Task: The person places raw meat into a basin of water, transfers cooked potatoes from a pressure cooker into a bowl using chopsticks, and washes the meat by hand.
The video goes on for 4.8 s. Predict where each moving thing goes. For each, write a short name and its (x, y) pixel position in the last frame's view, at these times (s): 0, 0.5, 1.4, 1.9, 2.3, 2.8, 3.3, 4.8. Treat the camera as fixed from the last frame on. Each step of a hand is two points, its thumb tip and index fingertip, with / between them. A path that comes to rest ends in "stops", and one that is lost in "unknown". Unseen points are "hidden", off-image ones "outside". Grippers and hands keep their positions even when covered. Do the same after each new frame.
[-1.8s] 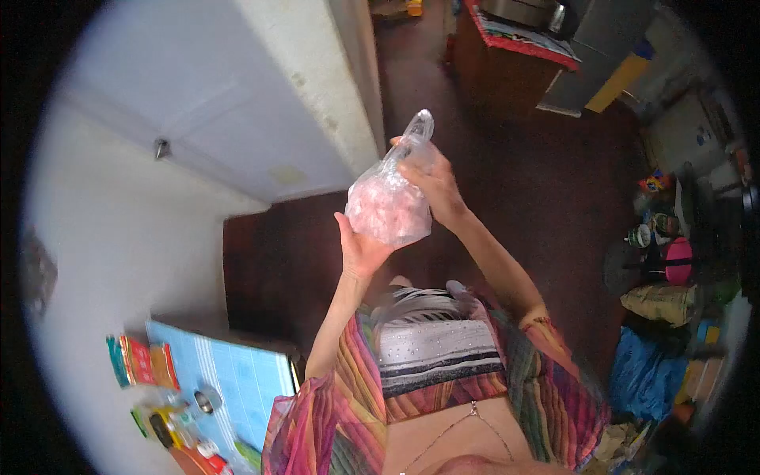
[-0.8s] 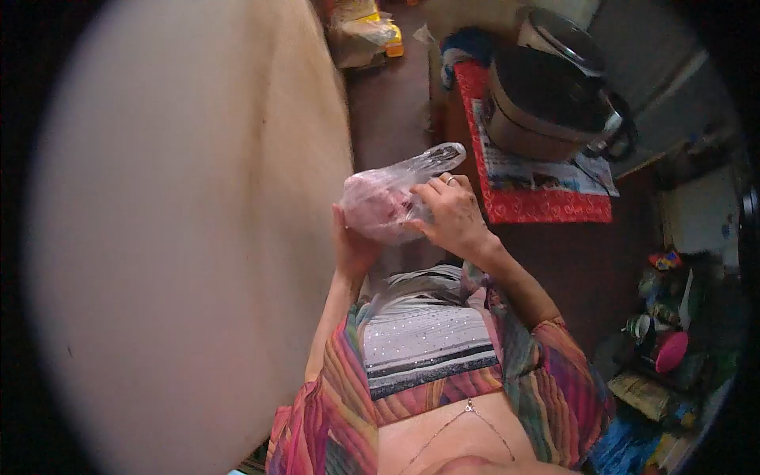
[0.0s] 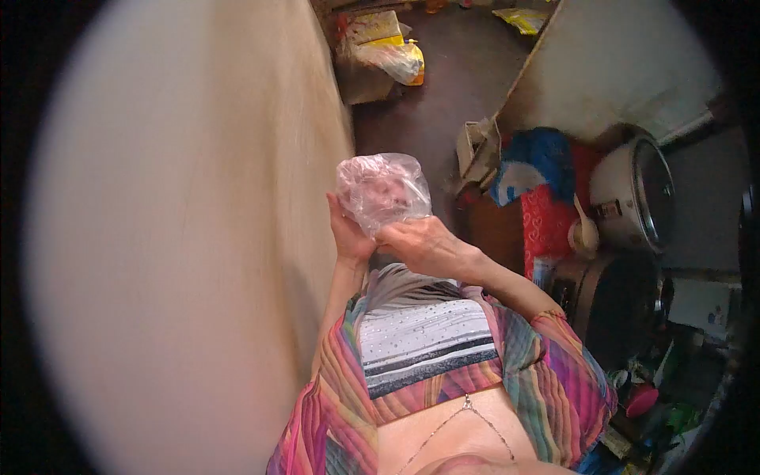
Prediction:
clear plastic bag: (384, 194) (403, 49) outside outside outside outside outside (607, 5)
clump of raw meat: (380, 194) (392, 48) outside outside outside outside (599, 0) (610, 6)
left hand: (329, 193)/(361, 174) (349, 43)/(380, 38) outside outside outside outside outside/(603, 1) outside/(614, 7)
right hand: (397, 247)/(387, 241) (443, 71)/(436, 58) outside outside outside outside (612, 5)/(611, 9) (601, 9)/(601, 8)

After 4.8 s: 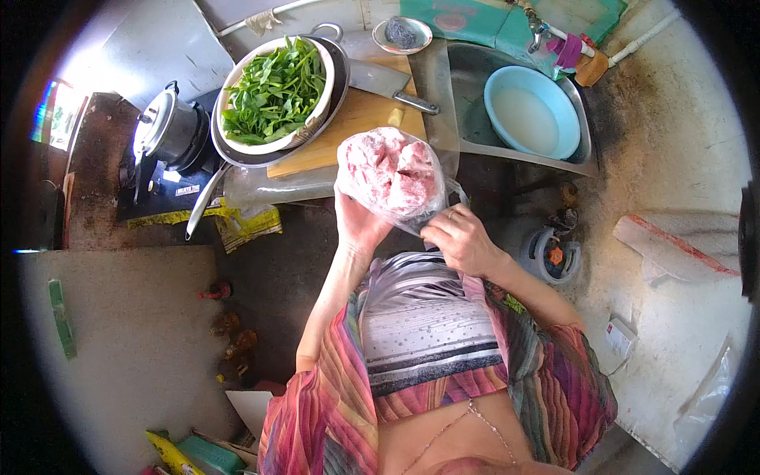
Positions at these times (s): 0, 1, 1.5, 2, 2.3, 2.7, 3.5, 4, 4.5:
clear plastic bag: (394, 190) (446, 146) (523, 102) (506, 91) (492, 96) (497, 102) (481, 92) (449, 97) (444, 107)
clump of raw meat: (388, 173) (454, 128) (517, 95) (503, 84) (490, 90) (497, 96) (482, 88) (448, 91) (446, 99)
light blue plastic basin: (532, 113) (532, 113) (532, 113) (532, 113) (532, 113) (532, 113) (537, 109) (540, 104) (551, 92)
left hand: (344, 165)/(377, 146) (419, 110)/(447, 107) (498, 75)/(513, 79) (511, 91)/(502, 77) (501, 95)/(485, 82) (491, 90)/(487, 83) (459, 68)/(470, 68) (428, 77)/(433, 73) (426, 87)/(431, 80)
right hand: (436, 241)/(431, 237) (472, 145)/(463, 150) (546, 102)/(544, 91) (533, 123)/(537, 115) (504, 127)/(502, 112) (527, 144)/(527, 135) (567, 130)/(580, 126) (579, 123)/(582, 123) (575, 88)/(577, 85)

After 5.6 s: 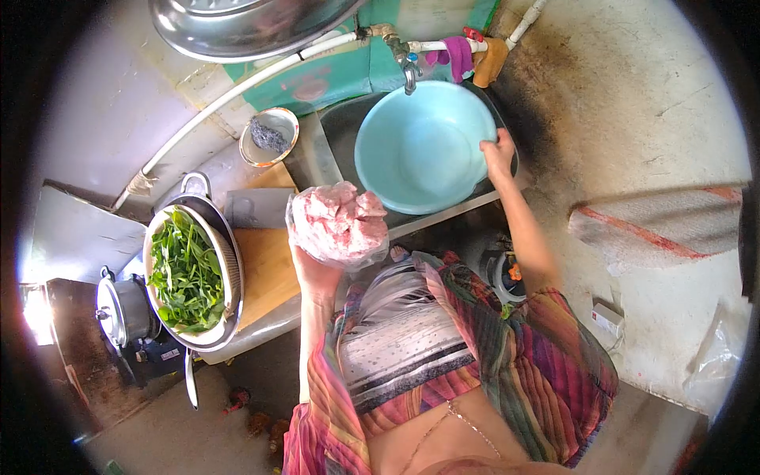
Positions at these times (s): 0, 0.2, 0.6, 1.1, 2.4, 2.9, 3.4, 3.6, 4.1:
clear plastic bag: (337, 233) (348, 222) (357, 214) (337, 227) (328, 228) (354, 197) (385, 183) (383, 168) (369, 200)
clump of raw meat: (340, 220) (349, 212) (355, 206) (334, 221) (326, 222) (355, 189) (391, 169) (408, 160) (403, 143)
light blue plastic basin: (425, 147) (425, 154) (431, 145) (411, 162) (489, 129) (408, 159) (414, 156) stops
left hand: (293, 222)/(317, 201) (304, 211)/(327, 193) (315, 199)/(338, 181) (306, 222)/(311, 204) (294, 222)/(301, 203) (314, 180)/(340, 163) (356, 153)/(369, 155) (340, 148)/(358, 141) (322, 205)/(337, 193)
right hand: (484, 142)/(488, 135) (478, 149)/(488, 142) (415, 72)/(417, 54) (465, 164)/(465, 163) (450, 81)/(440, 71) (458, 141)/(461, 113) (410, 158)/(401, 155) (423, 145)/(405, 147) (416, 135)/(408, 136)

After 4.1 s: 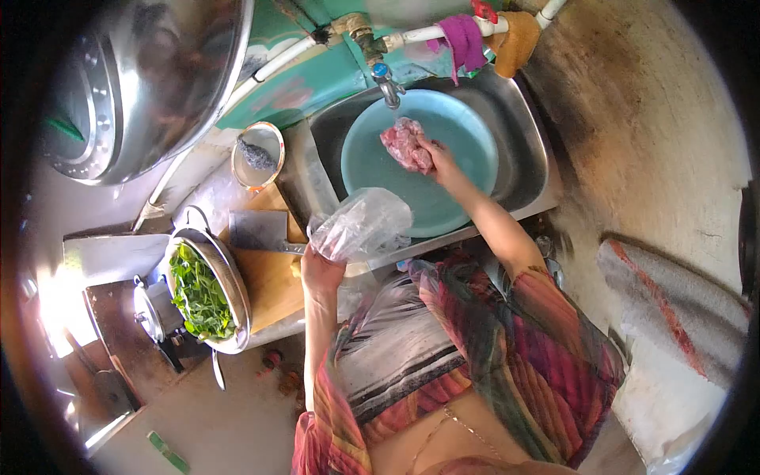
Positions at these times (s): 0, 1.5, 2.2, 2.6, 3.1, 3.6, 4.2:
clear plastic bag: (360, 226) (346, 224) (334, 204) (352, 206) (381, 253) (430, 301) (535, 317)
left hand: (311, 235)/(326, 220) (326, 230)/(339, 217) (343, 213)/(344, 201) (380, 249)/(371, 216) (375, 262)/(389, 257) (460, 333)/(466, 297) (468, 318)/(461, 301)
right hand: (421, 138)/(414, 135) (367, 213)/(368, 203) (360, 236)/(354, 213) (375, 215)/(372, 218) (386, 290)/(379, 288) (454, 338)/(458, 321) (513, 337)/(525, 328)

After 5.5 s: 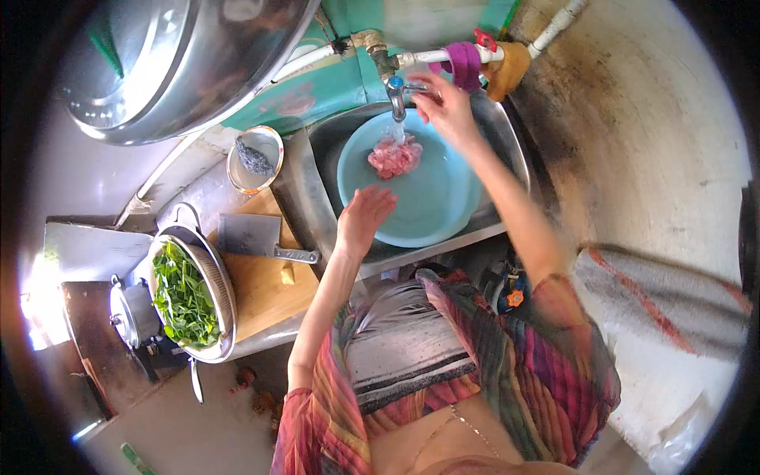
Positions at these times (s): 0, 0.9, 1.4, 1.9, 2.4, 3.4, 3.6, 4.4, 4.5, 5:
left hand: (357, 188)/(378, 184) (381, 126)/(394, 127) (397, 139)/(392, 139) (379, 136)/(389, 131) (398, 168)/(403, 152) (378, 231)/(374, 218) (378, 231)/(374, 219) (379, 231)/(374, 222) (378, 231)/(374, 222) (391, 236)/(376, 221)
right hand: (411, 100)/(408, 93) (381, 123)/(373, 134) (379, 162)/(380, 160) (370, 159)/(367, 160) (374, 143)/(375, 150) (405, 143)/(408, 147) (401, 148)/(403, 147) (404, 143)/(407, 151) (402, 144)/(405, 153) (431, 143)/(432, 139)

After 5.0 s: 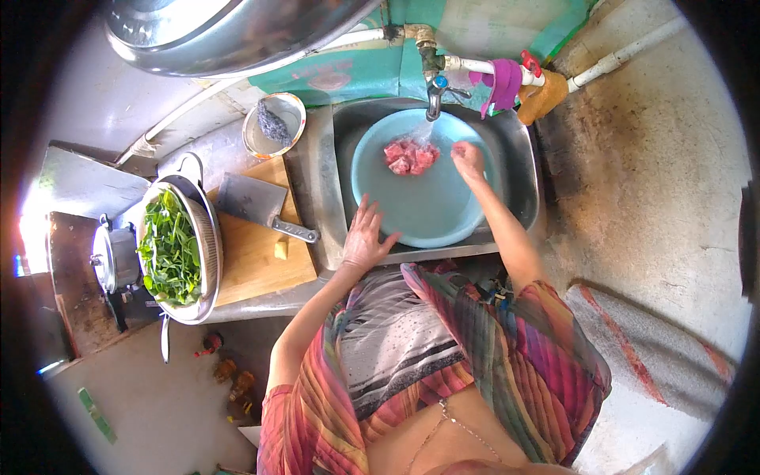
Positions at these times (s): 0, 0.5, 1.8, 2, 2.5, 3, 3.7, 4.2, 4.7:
metal tap handle with blue cap: (446, 84) (447, 85) (459, 93) (459, 93) (459, 93) (453, 84) (454, 83) (450, 85) (450, 93)
right hand: (451, 149)/(453, 146) (469, 87)/(481, 98) (410, 160)/(406, 144) (429, 144)/(435, 135) (433, 146)/(439, 136) (478, 88)/(479, 99) (468, 92)/(481, 100) (465, 94)/(476, 105) (430, 146)/(437, 134)

